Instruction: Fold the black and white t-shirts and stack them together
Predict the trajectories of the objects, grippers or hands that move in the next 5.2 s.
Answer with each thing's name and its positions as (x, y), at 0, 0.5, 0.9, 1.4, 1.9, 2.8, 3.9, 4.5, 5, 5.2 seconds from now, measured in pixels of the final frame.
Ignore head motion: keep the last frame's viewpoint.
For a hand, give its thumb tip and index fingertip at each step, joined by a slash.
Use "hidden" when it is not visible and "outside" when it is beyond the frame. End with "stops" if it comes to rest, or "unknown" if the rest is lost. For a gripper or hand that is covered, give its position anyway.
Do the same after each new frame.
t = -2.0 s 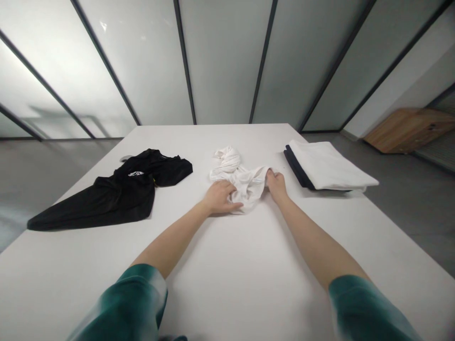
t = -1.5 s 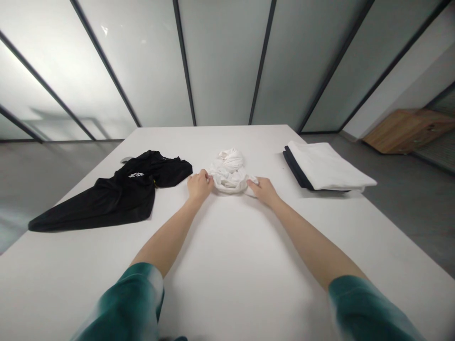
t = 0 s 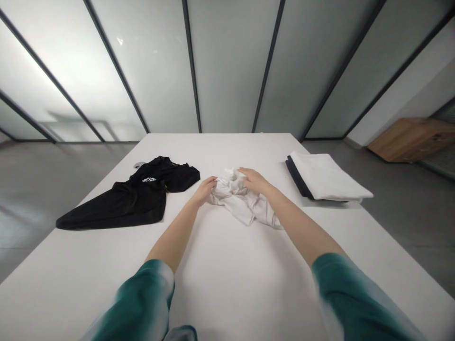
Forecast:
white t-shirt: (237, 195) (233, 203) (235, 210) (238, 203) (240, 202) (230, 172) (234, 180) (238, 182) (236, 183) (238, 189)
left hand: (217, 184)/(221, 183) (206, 188)/(211, 180) (209, 184)/(215, 177) (211, 174)/(207, 180) (199, 175)/(199, 177) (216, 184)/(207, 181) (231, 187)/(232, 188) (239, 195)/(239, 188) (208, 180)/(207, 177) (204, 180)/(204, 173)
right hand: (245, 181)/(236, 172) (242, 196)/(247, 197) (242, 189)/(240, 181) (261, 167)/(261, 174) (288, 176)/(284, 176) (246, 192)/(243, 188) (243, 195)/(241, 193) (245, 194)/(241, 194) (269, 190)/(267, 189) (272, 199)/(271, 196)

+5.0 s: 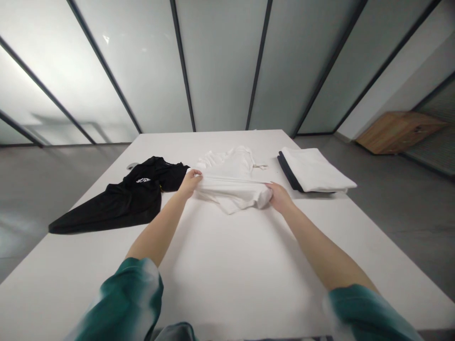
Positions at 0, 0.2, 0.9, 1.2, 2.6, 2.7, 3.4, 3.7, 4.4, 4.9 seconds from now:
white t-shirt: (230, 180) (233, 185) (234, 182) (231, 188) (230, 170) (229, 169) (233, 168) (231, 168) (228, 184) (230, 190)
left hand: (203, 178)/(201, 175) (199, 178)/(199, 172) (237, 190)/(237, 180) (218, 191)/(215, 175) (216, 176)/(210, 175) (220, 185)/(214, 183) (222, 172)/(219, 175) (218, 174)/(214, 170) (192, 209)/(201, 208) (221, 186)/(216, 176)
right hand: (262, 185)/(261, 185) (265, 193)/(264, 191) (235, 189)/(234, 188) (244, 195)/(241, 186) (247, 177)/(246, 178) (247, 190)/(248, 189) (261, 181)/(259, 185) (258, 191)/(254, 185) (280, 211)/(268, 208) (245, 186)/(243, 178)

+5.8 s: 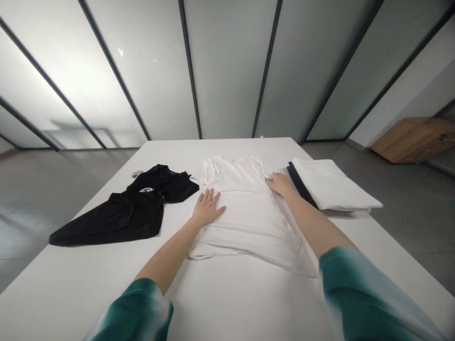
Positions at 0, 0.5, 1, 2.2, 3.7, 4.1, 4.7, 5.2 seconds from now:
white t-shirt: (243, 208) (243, 205) (243, 205) (242, 208) (228, 209) (232, 208) (238, 208) (236, 210)
left hand: (224, 207)/(219, 193) (225, 208)/(219, 193) (225, 208)/(219, 194) (228, 211)/(223, 197) (189, 167)/(186, 166) unknown

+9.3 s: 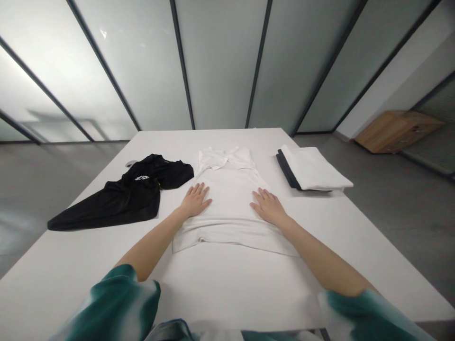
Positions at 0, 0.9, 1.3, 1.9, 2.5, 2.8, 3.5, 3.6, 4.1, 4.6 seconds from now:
left hand: (210, 200)/(208, 188) (199, 169)/(197, 170) (199, 171)/(199, 170) (206, 163)/(209, 167) (218, 172)/(216, 167) (217, 171)/(213, 165) (214, 189)/(208, 178) (214, 187)/(207, 176) (213, 174)/(208, 165) (213, 188)/(209, 176)
right hand: (252, 204)/(253, 193) (259, 169)/(259, 169) (262, 170)/(261, 169) (250, 163)/(248, 167) (239, 170)/(238, 166) (235, 172)/(239, 166) (243, 187)/(246, 177) (243, 187)/(246, 177) (243, 175)/(245, 166) (248, 185)/(250, 175)

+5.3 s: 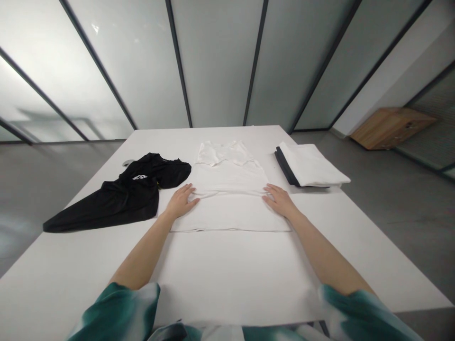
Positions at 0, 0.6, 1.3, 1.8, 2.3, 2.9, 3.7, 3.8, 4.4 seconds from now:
white t-shirt: (227, 186) (227, 183) (226, 176) (227, 175) (228, 190) stops
left hand: (196, 199)/(195, 190) (198, 200)/(197, 193) (197, 205)/(198, 192) (188, 198)/(194, 194) (184, 207)/(187, 207) (202, 184)/(205, 181) (192, 153)/(189, 151) (196, 160)/(191, 155) (209, 190)/(205, 179)
right hand: (264, 197)/(262, 190) (262, 199)/(261, 191) (260, 201)/(258, 192) (271, 196)/(263, 197) (282, 199)/(280, 199) (252, 184)/(248, 179) (260, 155)/(260, 152) (257, 160)/(259, 154) (244, 187)/(247, 176)

